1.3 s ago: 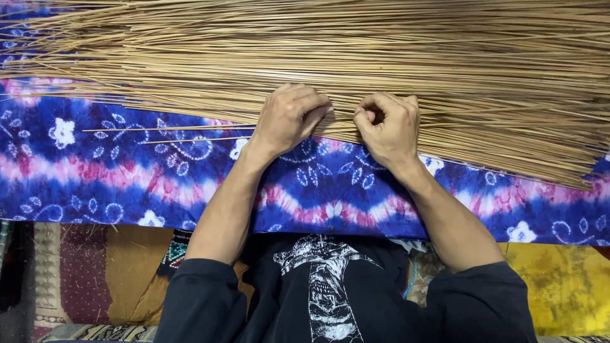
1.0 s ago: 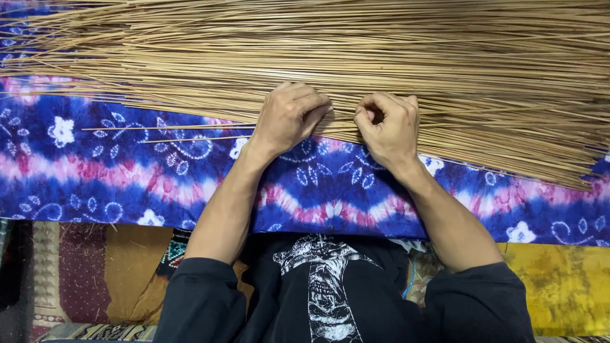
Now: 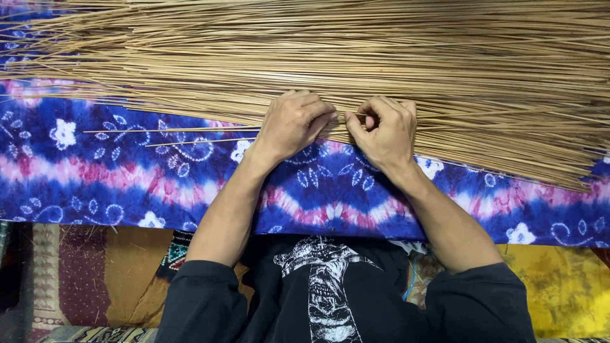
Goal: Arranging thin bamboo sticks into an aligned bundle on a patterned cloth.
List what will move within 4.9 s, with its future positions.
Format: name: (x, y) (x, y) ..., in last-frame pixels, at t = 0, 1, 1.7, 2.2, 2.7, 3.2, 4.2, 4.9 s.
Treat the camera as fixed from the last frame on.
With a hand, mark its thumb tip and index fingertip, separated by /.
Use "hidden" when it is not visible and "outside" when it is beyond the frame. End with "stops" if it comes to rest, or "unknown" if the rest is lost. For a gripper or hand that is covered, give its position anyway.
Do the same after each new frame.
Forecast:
left hand: (332, 115)/(332, 114) (316, 100)/(318, 99) (322, 98)/(323, 92) (326, 98)/(327, 95) (321, 97)/(320, 96) (304, 93)/(304, 90) (328, 110)/(325, 110) (322, 101)/(321, 101)
right hand: (346, 113)/(358, 119) (365, 102)/(368, 105) (363, 99)/(366, 101) (361, 98)/(364, 100) (363, 98)/(366, 100) (366, 94)/(366, 96) (357, 107)/(356, 108) (367, 102)/(367, 102)

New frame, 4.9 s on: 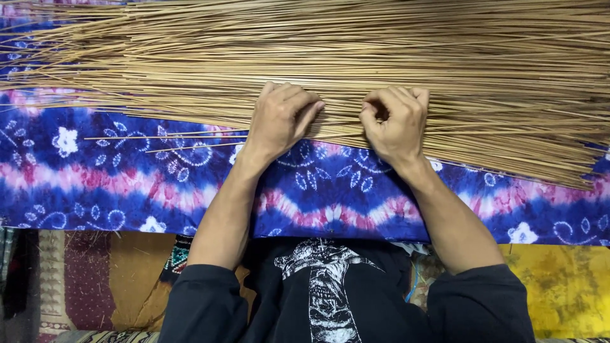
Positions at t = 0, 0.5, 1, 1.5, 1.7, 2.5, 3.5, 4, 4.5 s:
bundle of thin bamboo sticks: (336, 71) (340, 71) (350, 69) (348, 67) (345, 69) (343, 68) stops
left hand: (319, 103)/(318, 104) (325, 108)/(326, 107) (332, 110)/(334, 109) (333, 112)/(335, 112) (328, 110)/(330, 110) (315, 103)/(315, 103) (329, 117)/(331, 114) stops
right hand: (364, 103)/(364, 103) (357, 106)/(360, 107) (351, 108)/(356, 107) (347, 110)/(353, 111) (351, 110)/(356, 110) (367, 103)/(369, 101) (350, 113)/(354, 116) stops

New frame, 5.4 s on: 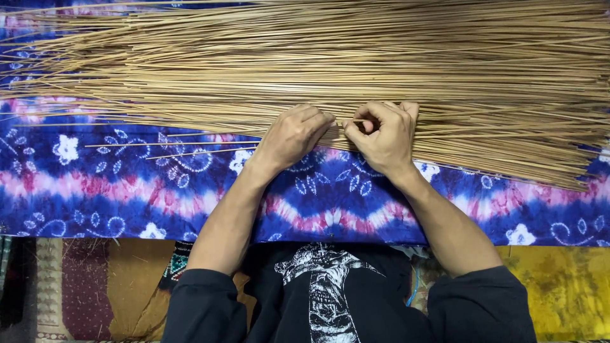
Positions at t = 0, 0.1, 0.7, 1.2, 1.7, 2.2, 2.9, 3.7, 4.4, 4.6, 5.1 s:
left hand: (329, 122)/(329, 123) (331, 123)/(330, 124) (321, 121)/(321, 122) (327, 123)/(329, 123) (323, 122)/(325, 122) (322, 124)/(324, 125) (324, 124)/(326, 125) (323, 121)/(323, 122) (320, 121)/(321, 123) (315, 120)/(317, 122) (328, 122)/(330, 122)
right hand: (344, 121)/(356, 123) (342, 122)/(357, 124) (349, 121)/(356, 123) (345, 123)/(362, 122) (347, 124)/(359, 125) (348, 125)/(358, 127) (346, 127)/(359, 129) (354, 127)/(350, 125) (349, 126)/(354, 127) (359, 125)/(354, 122) (358, 127)/(354, 125)

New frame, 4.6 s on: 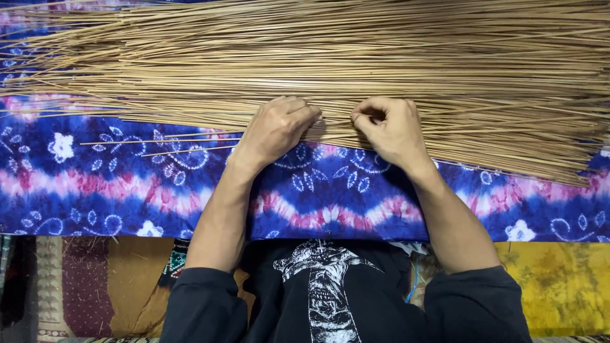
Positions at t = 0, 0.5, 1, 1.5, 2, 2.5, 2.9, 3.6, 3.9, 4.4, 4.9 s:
left hand: (314, 115)/(315, 117) (327, 118)/(329, 117) (327, 118)/(325, 120) stops

